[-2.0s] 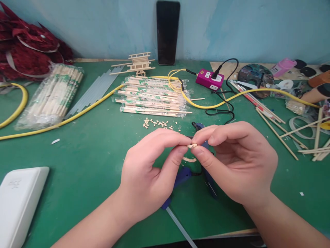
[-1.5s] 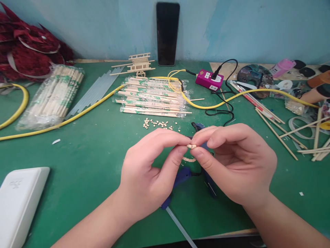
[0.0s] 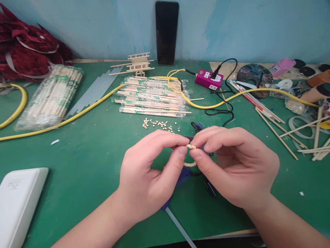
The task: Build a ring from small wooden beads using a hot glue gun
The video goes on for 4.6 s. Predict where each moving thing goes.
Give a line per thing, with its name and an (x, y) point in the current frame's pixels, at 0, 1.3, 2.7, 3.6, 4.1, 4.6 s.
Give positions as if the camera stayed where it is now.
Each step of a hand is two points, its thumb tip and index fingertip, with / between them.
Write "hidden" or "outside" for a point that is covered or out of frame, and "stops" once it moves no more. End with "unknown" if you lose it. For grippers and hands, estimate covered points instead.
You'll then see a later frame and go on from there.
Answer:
partial ring of wooden beads: (190, 154) (190, 154) (190, 152) (184, 147) (187, 144) (192, 151)
left hand: (182, 151)/(193, 148) (182, 151)/(194, 146) (180, 152)/(191, 148) (175, 135)/(177, 135) (177, 138)/(178, 137) (186, 154)/(190, 153)
right hand: (195, 152)/(206, 158) (194, 153)/(202, 153) (193, 149)/(193, 152) (189, 152)/(190, 144) (192, 148)/(193, 150) (197, 151)/(193, 148)

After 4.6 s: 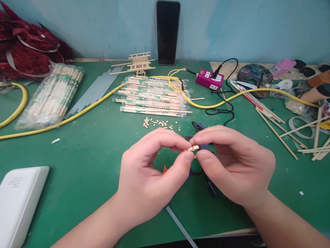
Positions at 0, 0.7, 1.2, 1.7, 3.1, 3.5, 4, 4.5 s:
left hand: (187, 152)/(192, 152) (188, 152)/(194, 153) (189, 151)/(193, 152) (189, 152)/(194, 152) (185, 142)/(186, 142) (189, 153)/(193, 154) (193, 154)/(196, 153) (193, 156)/(198, 155)
right hand: (198, 150)/(194, 146) (198, 152)/(196, 155) (195, 152)/(194, 155) (197, 153)/(195, 153) (196, 151)/(196, 153) (200, 153)/(197, 151) (200, 152)/(196, 154) (200, 151)/(196, 154)

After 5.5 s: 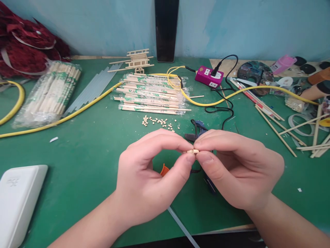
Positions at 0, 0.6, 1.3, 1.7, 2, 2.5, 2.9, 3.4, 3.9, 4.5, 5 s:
partial ring of wooden beads: (193, 152) (193, 154) (194, 156) (194, 156) (194, 156) (195, 156) (195, 157) (186, 149) (188, 150) (195, 156) (195, 157)
left hand: (192, 155)/(197, 154) (189, 157)/(195, 157) (190, 159)/(197, 161) (192, 159)/(201, 162) (192, 159)/(200, 164) (190, 159)/(199, 163) (194, 159)/(201, 165) (179, 138)/(178, 141) (182, 141)/(181, 144) (190, 158)/(197, 161) (192, 160)/(199, 164)
right hand: (198, 154)/(194, 155) (201, 153)/(196, 157) (200, 156)/(197, 161) (200, 156)/(195, 161) (200, 157)/(195, 161) (200, 157)/(196, 158) (200, 158)/(195, 161) (208, 144)/(197, 145) (201, 147)/(195, 149) (199, 148)/(195, 151) (197, 150)/(195, 155)

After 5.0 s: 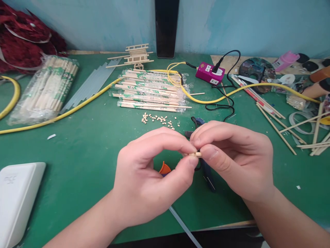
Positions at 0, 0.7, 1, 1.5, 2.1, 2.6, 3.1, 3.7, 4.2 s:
left hand: (192, 157)/(200, 161) (191, 157)/(204, 163) (192, 157)/(205, 164) (192, 158)/(204, 161) (192, 156)/(202, 161) (193, 156)/(202, 161) (193, 157)/(201, 160) (198, 160)/(205, 158) (198, 158)/(203, 157)
right hand: (197, 147)/(196, 152) (200, 154)/(199, 161) (199, 158)/(198, 161) (196, 159)/(196, 159) (196, 162)/(197, 159) (196, 159)/(196, 157) (198, 158)/(196, 159) (201, 157)/(200, 158) (202, 156)/(199, 158)

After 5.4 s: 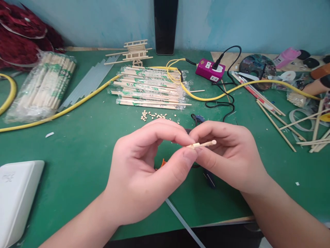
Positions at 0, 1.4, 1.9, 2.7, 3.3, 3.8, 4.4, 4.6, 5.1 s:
partial ring of wooden beads: (200, 145) (196, 141) (195, 148) (193, 150) stops
left hand: (198, 148)/(201, 150) (198, 157)/(197, 152) (196, 160)/(198, 152) (196, 159)/(197, 156) (199, 160)/(202, 156) (203, 166)/(201, 157) (199, 165)/(201, 156) (199, 165)/(199, 157) (193, 150)/(201, 157)
right hand: (178, 158)/(190, 152) (205, 138)/(203, 136) (195, 151)/(195, 149) (193, 149)/(197, 154) (196, 147)/(198, 157) (195, 148)/(197, 157) (194, 148)/(193, 158) (195, 148)/(195, 156) (192, 150)/(190, 158)

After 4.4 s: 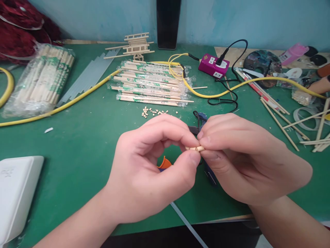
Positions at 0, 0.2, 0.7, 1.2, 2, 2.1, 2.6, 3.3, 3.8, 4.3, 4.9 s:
partial ring of wooden beads: (197, 148) (196, 148) (198, 148) (201, 134) (191, 127) (191, 127) (191, 129) (191, 128) (192, 127) (196, 133) (200, 134)
left hand: (203, 162)/(206, 154) (203, 163)/(204, 154) (197, 147)/(206, 155) (202, 152)/(208, 148) (186, 146)/(200, 146) (187, 146)/(199, 146) (193, 144)/(198, 147) (193, 144)/(197, 147) (193, 142)/(196, 148) (197, 147)/(197, 149) (198, 149)/(199, 148)
right hand: (198, 146)/(197, 156) (198, 145)/(199, 153) (196, 147)/(194, 156) (203, 142)/(204, 147) (200, 144)/(199, 146) (198, 144)/(198, 145) (198, 143)/(200, 151) (198, 145)/(196, 139) (197, 146)/(196, 143) (202, 144)/(201, 155) (210, 148)/(203, 154)

